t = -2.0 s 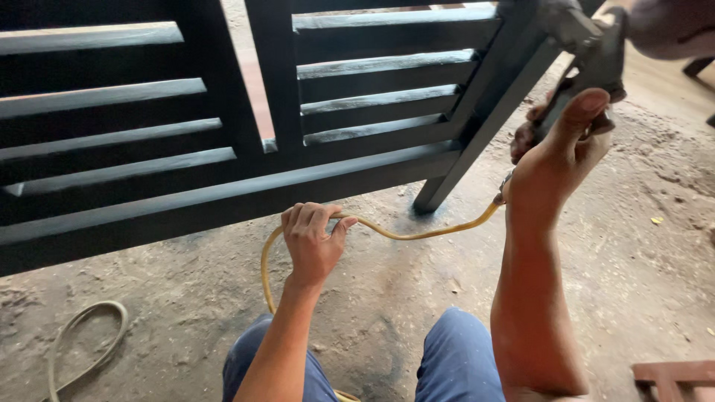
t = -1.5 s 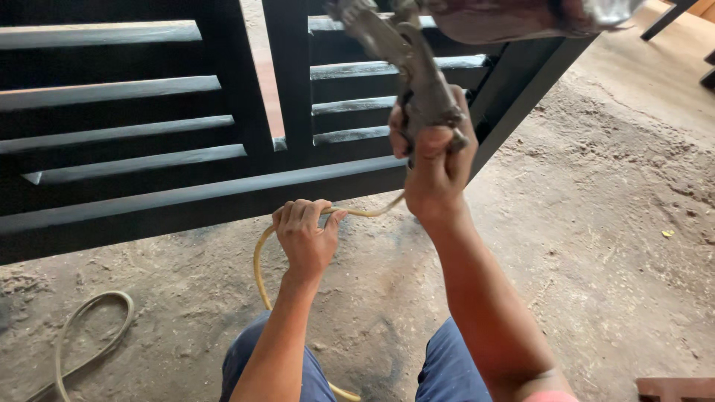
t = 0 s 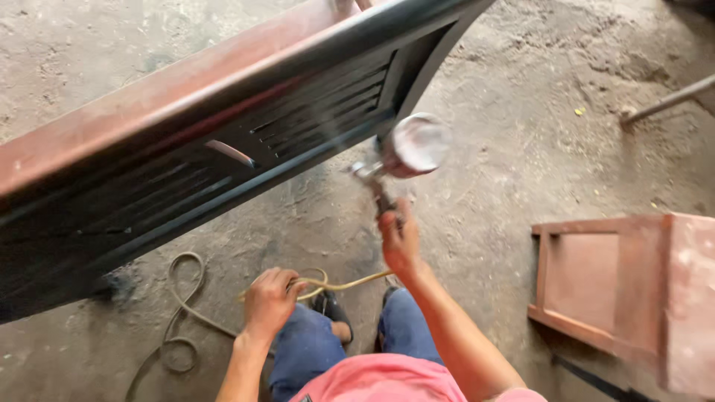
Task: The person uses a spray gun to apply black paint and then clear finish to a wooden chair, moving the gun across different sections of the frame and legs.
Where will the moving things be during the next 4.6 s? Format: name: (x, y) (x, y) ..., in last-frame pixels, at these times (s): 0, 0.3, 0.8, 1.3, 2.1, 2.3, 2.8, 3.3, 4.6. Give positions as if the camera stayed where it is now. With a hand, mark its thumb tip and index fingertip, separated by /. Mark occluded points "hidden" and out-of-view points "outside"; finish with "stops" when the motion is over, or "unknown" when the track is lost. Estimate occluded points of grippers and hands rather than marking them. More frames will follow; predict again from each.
metal spray gun with paint cup: (393, 168) (439, 188) (498, 118) (487, 161) (440, 202) (306, 238) outside outside outside
long yellow and grey air hose: (304, 285) (282, 325) (345, 261) (410, 257) outside outside outside outside outside
left hand: (305, 287)/(295, 282) (280, 329)/(269, 322) (345, 260)/(336, 255) (413, 257)/(401, 256) outside outside outside outside outside
right hand: (386, 215)/(383, 211) (417, 235)/(417, 231) (493, 177)/(479, 177) (495, 215)/(482, 185) (421, 270)/(414, 243) (306, 311)/(301, 275) outside outside outside

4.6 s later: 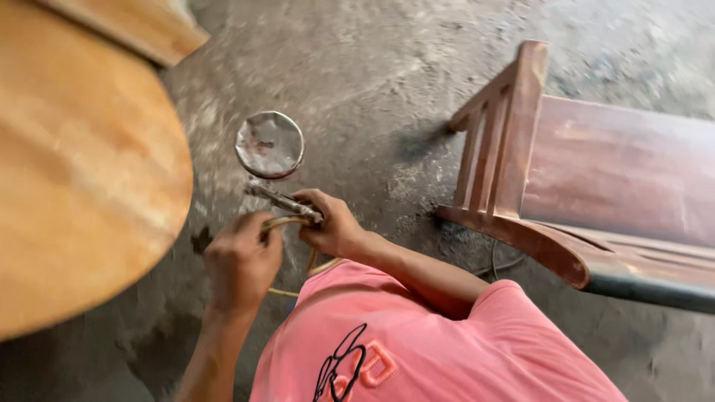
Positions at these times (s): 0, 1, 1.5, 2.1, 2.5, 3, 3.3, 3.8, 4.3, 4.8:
metal spray gun with paint cup: (274, 173) (321, 252) (395, 161) (437, 249) (384, 246) (407, 246) (417, 252) (404, 232) (410, 174) (406, 138)
long yellow and grey air hose: (279, 222) (275, 157) (274, 132) (317, 119) (321, 146) (321, 146) (321, 146) (369, 310) (217, 63) outside
right hand: (307, 226)/(299, 191) (271, 225)/(281, 227) (352, 144)/(357, 141) (398, 205)/(401, 201) (364, 209)/(362, 215) (371, 257)/(373, 271) (383, 272)/(383, 290) (342, 273)/(334, 273) (227, 51)/(217, 49) (239, 78)/(229, 94)

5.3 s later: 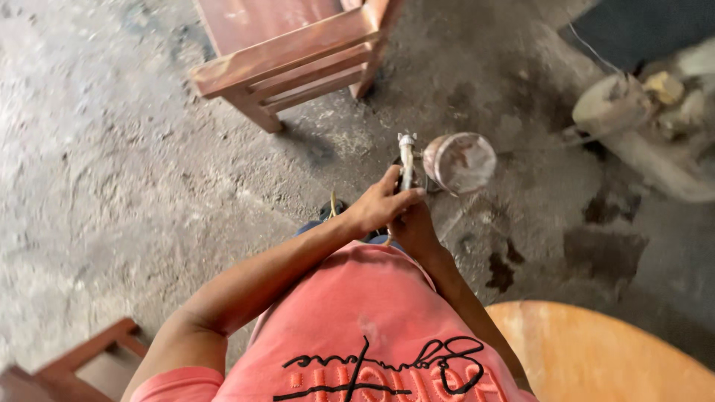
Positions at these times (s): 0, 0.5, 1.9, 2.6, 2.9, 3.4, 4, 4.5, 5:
metal spray gun with paint cup: (436, 165) (497, 121) (398, 123) (378, 119) (383, 118) (324, 133) (311, 131) stops
long yellow and grey air hose: (335, 207) (335, 207) (338, 172) (334, 160) (331, 163) (294, 179) (294, 194) (297, 199) (301, 199)
left hand: (419, 192)/(409, 181) (401, 239)/(397, 215) (326, 194)/(328, 193) (331, 172)/(333, 172) (331, 172)/(331, 171) (310, 185)/(310, 184) (316, 183)/(315, 180) (318, 186)/(318, 184) (326, 185)/(325, 183)
right hand: (386, 209)/(389, 196) (449, 170)/(456, 137) (390, 133)/(384, 135) (370, 132)/(369, 137) (373, 131)/(372, 136) (326, 152)/(322, 149) (322, 146)/(326, 142) stops

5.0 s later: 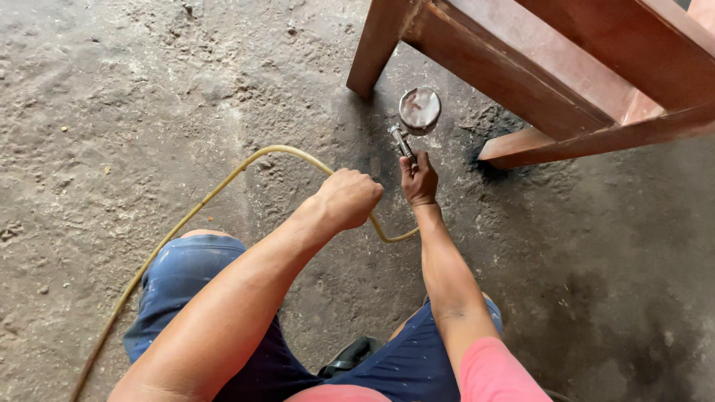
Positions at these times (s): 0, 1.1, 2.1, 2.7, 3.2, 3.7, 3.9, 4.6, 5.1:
metal spray gun with paint cup: (411, 125) (410, 117) (416, 89) outside (436, 72) (387, 107) (387, 103) outside (416, 87)
long yellow and grey air hose: (330, 172) (313, 155) (279, 117) (288, 109) (301, 122) (304, 132) (300, 130) (291, 114) (305, 126)
left hand: (359, 208)/(362, 205) (344, 192)/(349, 189) (315, 156)/(316, 152) (334, 143)/(334, 139) (338, 160)/(339, 153) (339, 165)/(340, 162) (335, 165)/(336, 159) (337, 153)/(332, 144) (343, 162)/(344, 159)
right hand: (402, 156)/(412, 157) (399, 146)/(406, 152) (395, 137)/(409, 142) (516, 100)/(527, 77) (411, 128)/(425, 130) (378, 144)/(392, 149) (377, 143)/(391, 148) (482, 102)/(498, 79) (397, 133)/(412, 134)

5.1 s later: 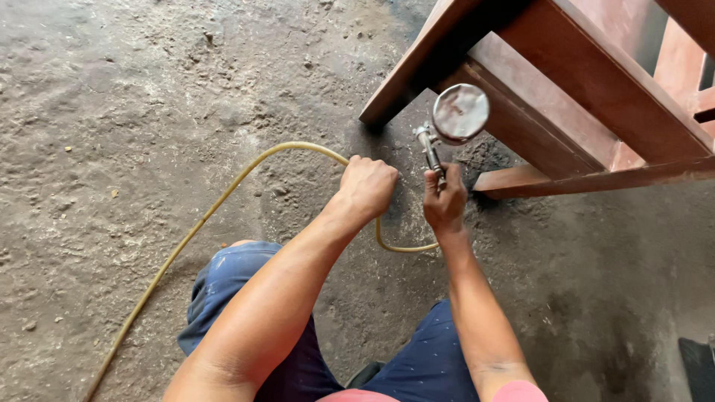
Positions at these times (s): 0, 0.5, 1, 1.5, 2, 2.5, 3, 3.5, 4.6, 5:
metal spray gun with paint cup: (447, 131) (397, 141) (492, 107) (592, 63) (451, 111) (386, 137) (451, 100) (617, 46) (615, 77) (693, 130)
long yellow and grey air hose: (344, 161) (341, 166) (341, 158) (345, 151) (344, 156) (349, 169) (338, 158) (344, 154) (336, 121) (358, 132)
left hand: (378, 195)/(380, 192) (377, 194)/(380, 193) (374, 191)/(377, 186) (385, 185)/(382, 178) (377, 191)/(379, 187) (381, 201)/(381, 198) (371, 194)/(372, 189) (381, 192)/(379, 184) (370, 161)/(378, 155) (387, 170)/(395, 169)
right hand: (431, 170)/(439, 170) (394, 176)/(404, 177) (468, 162)/(470, 162) (549, 142)/(547, 125) (435, 159)/(444, 158) (381, 178)/(395, 171) (433, 150)/(442, 151) (553, 133)/(550, 122) (542, 146)/(522, 134) (633, 184)/(598, 163)

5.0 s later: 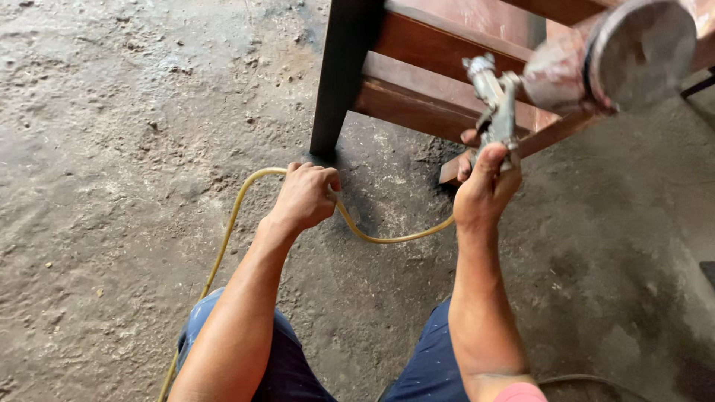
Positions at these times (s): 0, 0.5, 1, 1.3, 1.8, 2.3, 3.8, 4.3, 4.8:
metal spray gun with paint cup: (536, 87) (508, 77) (466, 123) (455, 104) (461, 95) (448, 144) (426, 154) (399, 154) (461, 175)
long yellow and grey air hose: (288, 172) (303, 188) (309, 191) (309, 192) (311, 191) (313, 193) (328, 207) (331, 209) (341, 210)
left hand: (327, 197)/(333, 193) (349, 214)/(348, 210) (347, 224)/(352, 214) (345, 225)/(351, 216) (348, 225)/(353, 215) (337, 228)/(351, 216) (351, 236)/(355, 231) (354, 240)/(359, 235) (361, 241)/(368, 235)
right hand: (503, 148)/(485, 136) (501, 141)/(485, 136) (456, 182)/(439, 170) (442, 162)/(434, 167) (448, 151)/(441, 157) (426, 191)/(423, 193) (408, 201)/(402, 190) (387, 197)/(391, 195) (436, 209)/(436, 216)

